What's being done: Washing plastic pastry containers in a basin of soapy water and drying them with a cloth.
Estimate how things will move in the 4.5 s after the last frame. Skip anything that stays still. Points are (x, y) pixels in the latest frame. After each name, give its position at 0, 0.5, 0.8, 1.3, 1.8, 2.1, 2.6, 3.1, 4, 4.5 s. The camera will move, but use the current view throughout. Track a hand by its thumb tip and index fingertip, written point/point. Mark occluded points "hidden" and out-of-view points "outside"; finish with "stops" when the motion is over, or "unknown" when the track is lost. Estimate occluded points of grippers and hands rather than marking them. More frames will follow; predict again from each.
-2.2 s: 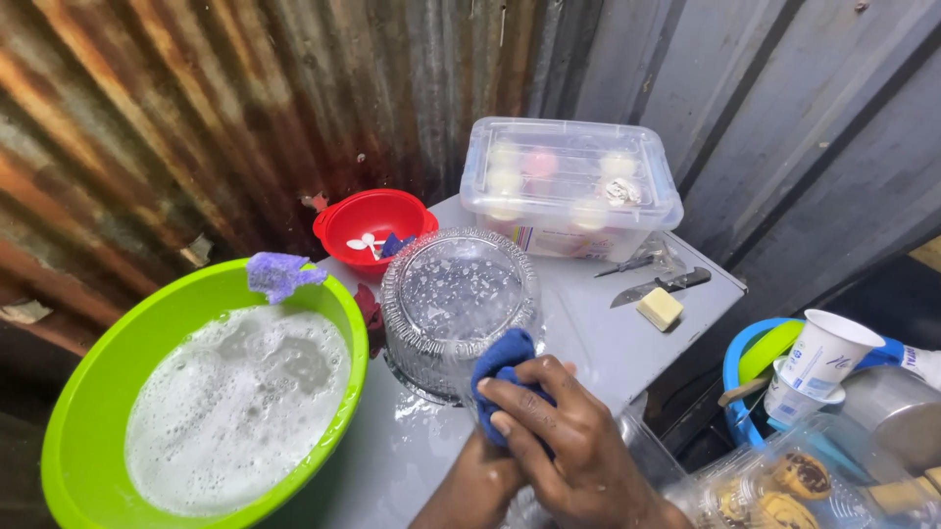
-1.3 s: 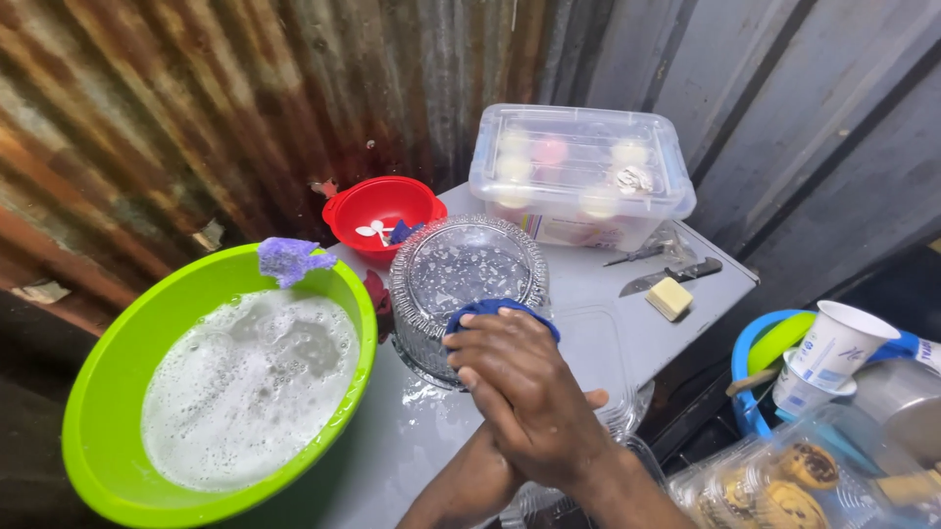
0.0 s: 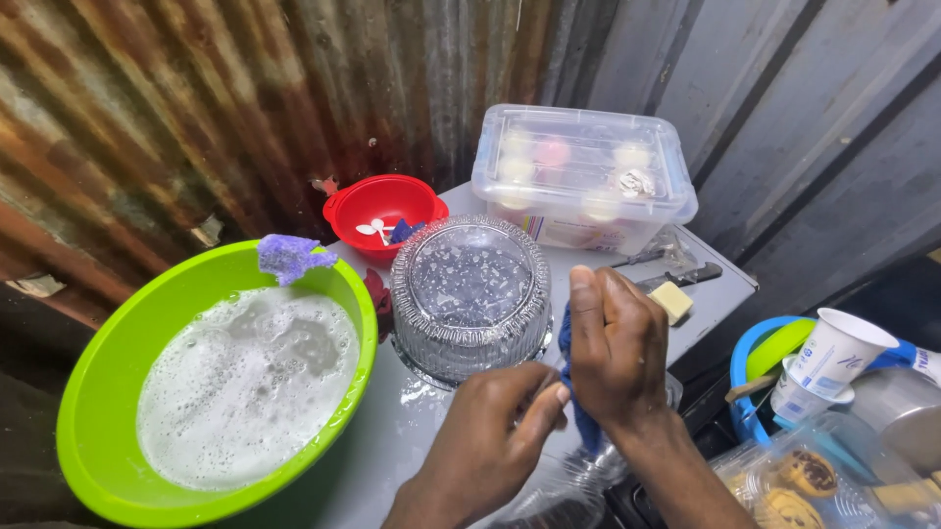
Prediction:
blue cloth: (576, 389) (584, 389) (620, 388) (616, 403) (661, 413) (632, 429) (546, 427) (507, 388) (547, 397) (578, 385)
clear hinged rectangular pastry container: (573, 448) (569, 444) (552, 447) (549, 443) (578, 397) (560, 424) (527, 408) (552, 417) (561, 419) (553, 421)
left hand: (564, 388)/(564, 413) (547, 361)/(546, 379) (527, 349)/(530, 367) (483, 325)/(490, 337) (495, 346)/(479, 302) (550, 392)/(538, 344) (464, 367)/(484, 310) (462, 371)/(523, 341) (545, 423)/(534, 337) (551, 428)/(538, 325)
right hand: (585, 271)/(596, 327) (600, 269)/(604, 326) (639, 274)/(654, 343) (640, 309)/(644, 367) (636, 356)/(667, 384) (577, 388)/(623, 412) (512, 430)/(530, 395) (508, 418)/(494, 357) (540, 374)/(517, 347) (564, 338)/(556, 322)

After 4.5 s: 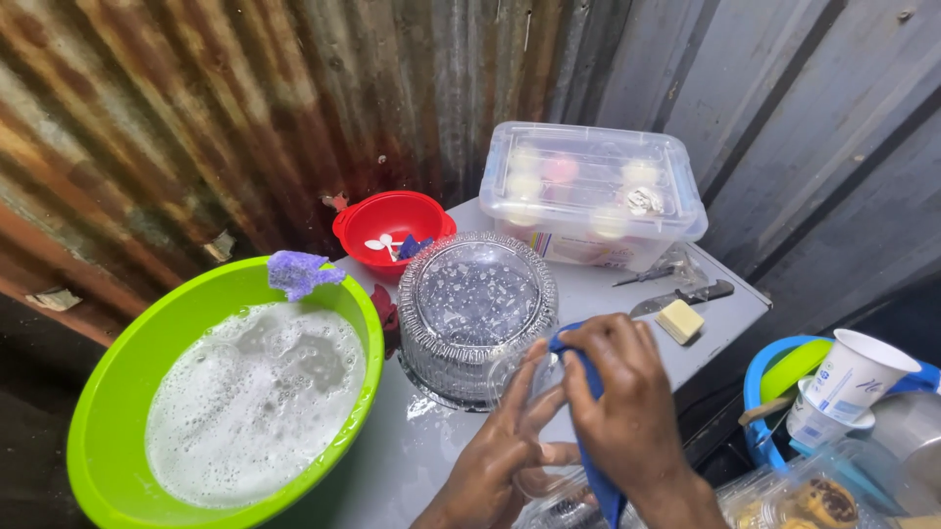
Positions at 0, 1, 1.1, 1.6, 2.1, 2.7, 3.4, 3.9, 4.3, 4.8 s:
blue cloth: (585, 404) (593, 393) (568, 378) (538, 423) (616, 401) (543, 401) (589, 408) (564, 458) (624, 439) (612, 412)
clear hinged rectangular pastry container: (559, 441) (561, 427) (563, 420) (574, 403) (562, 421) (586, 420) (586, 424) (569, 407) (581, 405) (564, 417)
left hand: (557, 448)/(545, 341) (491, 377)/(523, 327) (495, 375)/(522, 326) (482, 372)/(515, 325) (485, 363)/(536, 328) (486, 365)/(525, 313) (509, 378)/(539, 329) (464, 347)/(493, 298) (476, 353)/(543, 326) (589, 451)/(582, 387)
right hand: (571, 355)/(563, 339) (580, 398)/(572, 363) (560, 401)/(553, 359) (562, 460)/(522, 430) (642, 365)/(647, 348) (558, 373)/(552, 323) (582, 346)/(597, 313) (576, 425)/(598, 409) (637, 394)/(639, 372) (604, 431)/(607, 383)

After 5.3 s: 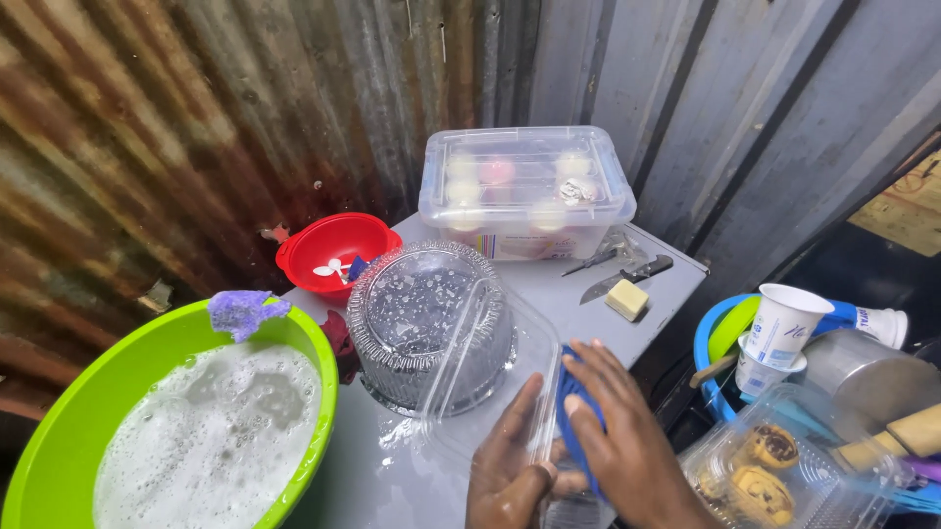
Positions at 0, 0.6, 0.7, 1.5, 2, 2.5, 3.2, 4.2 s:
blue cloth: (573, 411) (597, 431) (596, 424) (572, 437) (557, 418) (579, 378) (570, 404) (581, 463)
clear hinged rectangular pastry container: (522, 404) (543, 384) (532, 389) (492, 373) (507, 378) (505, 383) (501, 373) (501, 352)
left hand: (554, 471)/(542, 380) (561, 462)/(566, 368) (548, 453)/(554, 367) (523, 388)/(498, 335) (526, 401)/(559, 353) (529, 392)/(544, 349) (464, 345)/(493, 315) (469, 365)/(483, 314)
right hand: (573, 400)/(561, 360) (605, 343)/(591, 346) (616, 337)/(594, 362) (606, 401)/(569, 420) (561, 417)/(558, 373) (581, 354)/(572, 328) (543, 468)/(520, 448) (590, 409)/(578, 396)

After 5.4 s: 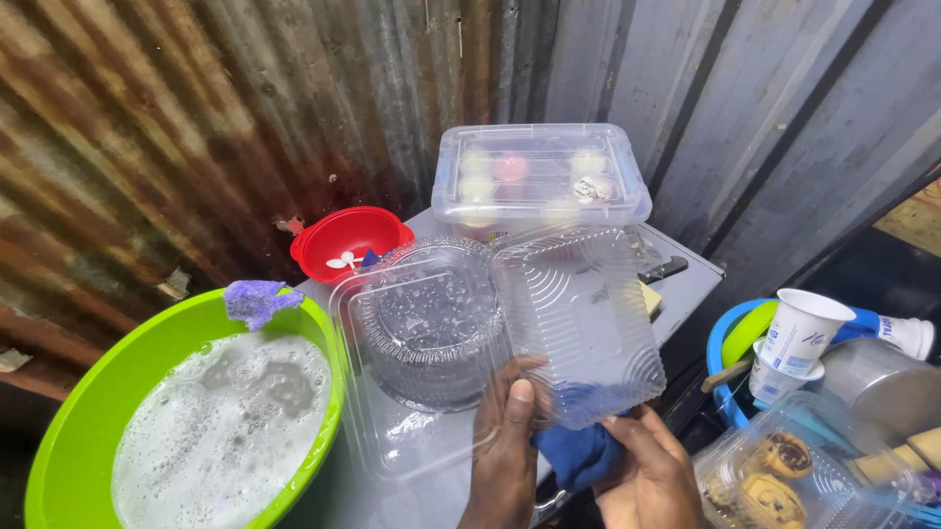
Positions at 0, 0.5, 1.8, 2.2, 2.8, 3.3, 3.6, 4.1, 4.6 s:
blue cloth: (582, 441) (561, 469) (628, 423) (647, 423) (601, 475) (659, 415) (659, 405) (641, 400) (641, 415)
clear hinged rectangular pastry container: (497, 345) (503, 340) (485, 332) (484, 340) (504, 353) (480, 351) (492, 358) (510, 381) (516, 390)
left hand: (520, 383)/(546, 366) (539, 390)/(557, 399) (484, 388)/(509, 410) (468, 386)/(489, 361) (458, 382)/(483, 360) (451, 397)/(480, 376) (443, 403)/(478, 388) (459, 417)/(498, 401) (447, 390)/(483, 378)
right hand: (608, 413)/(603, 376) (568, 430)/(583, 409) (658, 395)/(628, 374) (675, 386)/(651, 378) (600, 420)/(593, 415) (644, 366)/(632, 351) (620, 358)/(612, 358) (612, 344)/(601, 343) (628, 342)/(616, 336)

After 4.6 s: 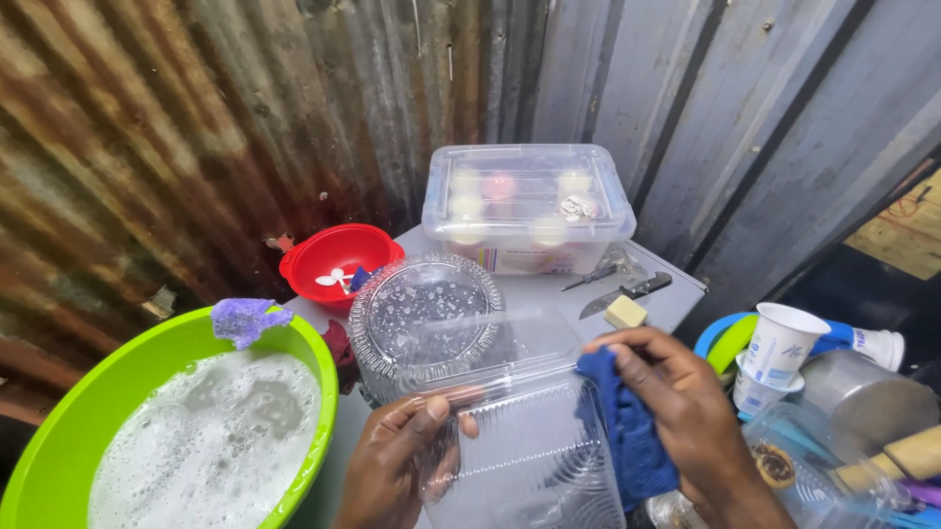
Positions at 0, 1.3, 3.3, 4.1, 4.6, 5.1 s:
blue cloth: (629, 426) (680, 452) (519, 384) (632, 432) (648, 407) (580, 369)
clear hinged rectangular pastry container: (507, 404) (475, 392) (570, 414) (583, 407) (570, 435) (563, 446)
left hand: (440, 404)/(475, 392) (433, 402)/(446, 380) (533, 512)/(559, 459) (624, 463)/(595, 370) (508, 386)/(503, 331) (480, 389)/(511, 338)
right hand: (616, 355)/(604, 350) (667, 378)/(683, 391) (527, 383)/(522, 336) (619, 427)/(626, 394) (667, 359)/(638, 363) (578, 394)/(571, 347)

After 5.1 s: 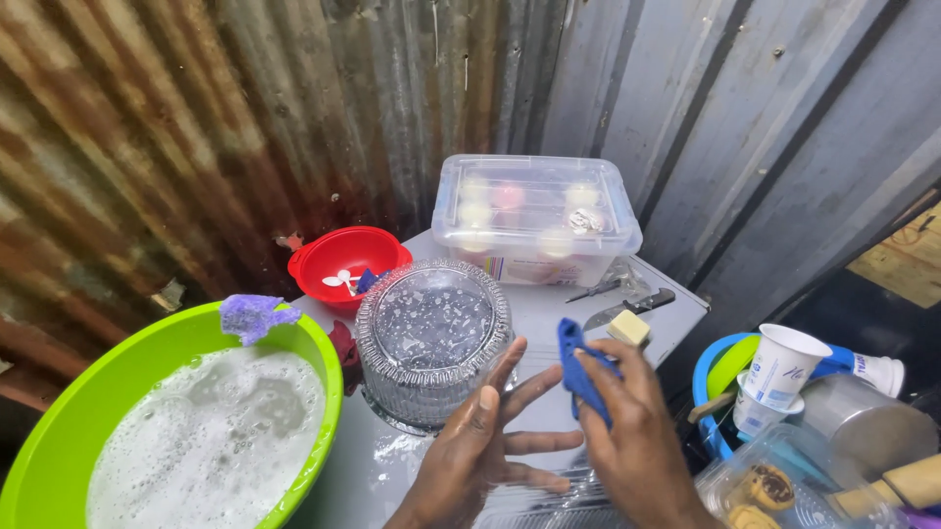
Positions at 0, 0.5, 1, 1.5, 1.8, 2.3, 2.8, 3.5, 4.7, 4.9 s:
blue cloth: (584, 375) (565, 419) (565, 379) (536, 434) (557, 423) (598, 396) (574, 411) (580, 430) (595, 426) (581, 427)
clear hinged rectangular pastry container: (566, 448) (554, 441) (545, 442) (536, 444) (518, 436) (498, 428) (498, 419) (502, 417) (511, 419) (511, 420)
left hand: (488, 388)/(518, 341) (484, 385)/(517, 342) (477, 378)/(524, 341) (449, 374)/(477, 331) (426, 369)/(461, 325) (390, 354)/(430, 310) (390, 343)/(433, 302) (390, 340)/(433, 299) (403, 343)/(453, 301) (406, 346)/(457, 302)
right hand: (581, 400)/(576, 353) (549, 434)/(531, 373) (576, 404)/(554, 361) (495, 479)/(472, 456) (564, 440)/(549, 428) (617, 405)/(607, 352) (599, 430)/(559, 399) (572, 425)/(562, 403) (585, 417)/(576, 395) (568, 428)/(563, 407)

